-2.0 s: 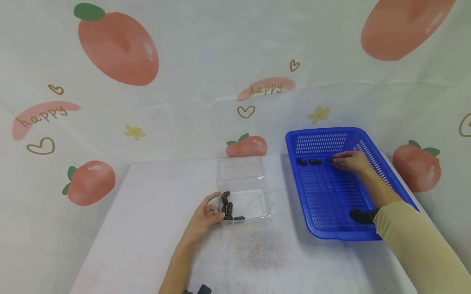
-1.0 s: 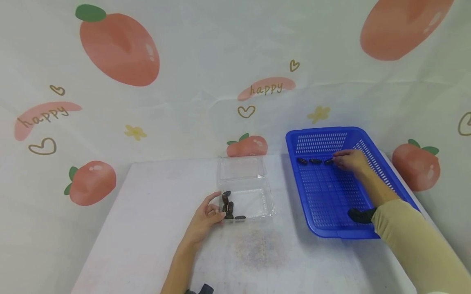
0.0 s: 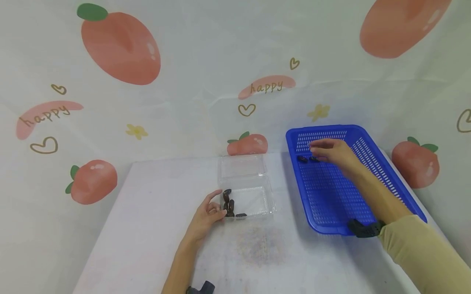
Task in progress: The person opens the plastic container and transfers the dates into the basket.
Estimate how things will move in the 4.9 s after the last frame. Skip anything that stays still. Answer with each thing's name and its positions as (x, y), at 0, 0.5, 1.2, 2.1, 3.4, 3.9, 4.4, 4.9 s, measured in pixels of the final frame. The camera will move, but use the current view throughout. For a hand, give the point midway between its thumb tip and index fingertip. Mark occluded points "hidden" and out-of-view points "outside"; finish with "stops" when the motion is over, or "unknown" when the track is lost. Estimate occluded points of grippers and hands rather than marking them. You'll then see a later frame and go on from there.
dark brown date: (241, 215) (241, 215) (241, 215) (241, 215) (238, 214) (237, 210) (236, 207) (238, 201)
right hand: (310, 147) (294, 156) (267, 174) (240, 197) (237, 217) (235, 210) (235, 207) (237, 201)

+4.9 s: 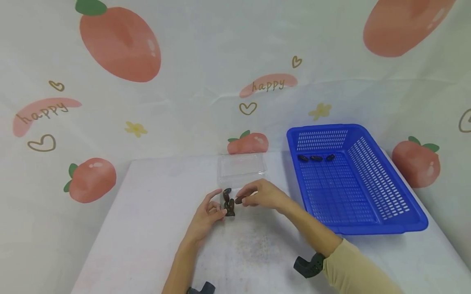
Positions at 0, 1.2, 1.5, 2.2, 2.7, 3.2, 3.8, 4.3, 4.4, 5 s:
dark brown date: (239, 200) (281, 166) (292, 155) (303, 149) (304, 159) (304, 164) stops
right hand: (238, 201) (281, 166) (292, 157) (305, 148) (308, 157) (306, 163) (308, 164) (306, 158) (305, 155) (290, 152)

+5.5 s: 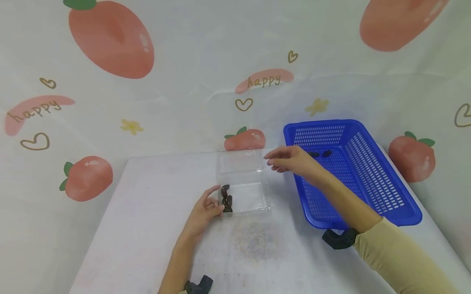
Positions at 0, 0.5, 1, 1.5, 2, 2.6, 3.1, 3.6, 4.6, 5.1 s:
dark brown date: (230, 200) (230, 200) (230, 200) (230, 200) (230, 200) (229, 206) (230, 206) (231, 195) (276, 169) (302, 159)
right hand: (266, 160) (243, 176) (231, 192) (229, 198) (229, 204) (227, 208) (229, 204) (232, 195) (277, 168) (304, 159)

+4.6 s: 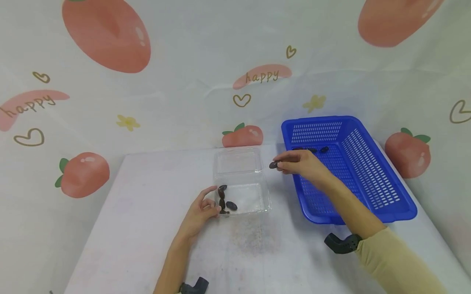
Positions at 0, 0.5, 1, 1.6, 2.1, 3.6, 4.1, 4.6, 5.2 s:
dark brown date: (274, 165) (299, 156) (310, 158) stops
right hand: (275, 164) (301, 155) (314, 155) (320, 158) (320, 159) (314, 151) (295, 158) (276, 167) (240, 182)

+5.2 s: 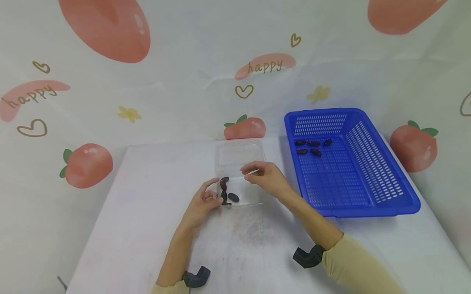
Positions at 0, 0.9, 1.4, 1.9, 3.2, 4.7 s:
dark brown date: (233, 197) (232, 196) (232, 199) (233, 194) (272, 173) (329, 145)
right hand: (241, 175) (230, 197) (230, 203) (229, 194) (271, 174) (330, 144)

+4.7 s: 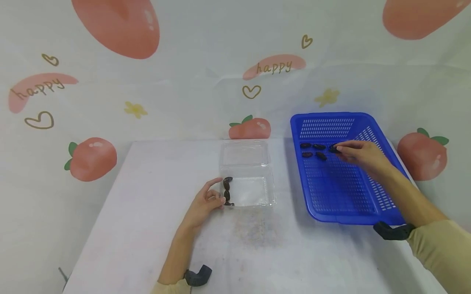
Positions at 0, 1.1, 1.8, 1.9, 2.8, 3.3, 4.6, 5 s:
dark brown date: (335, 149) (337, 159) (335, 160) stops
right hand: (336, 148) (341, 159) (339, 159) (340, 159) (334, 147) (305, 155) (237, 189) (231, 197)

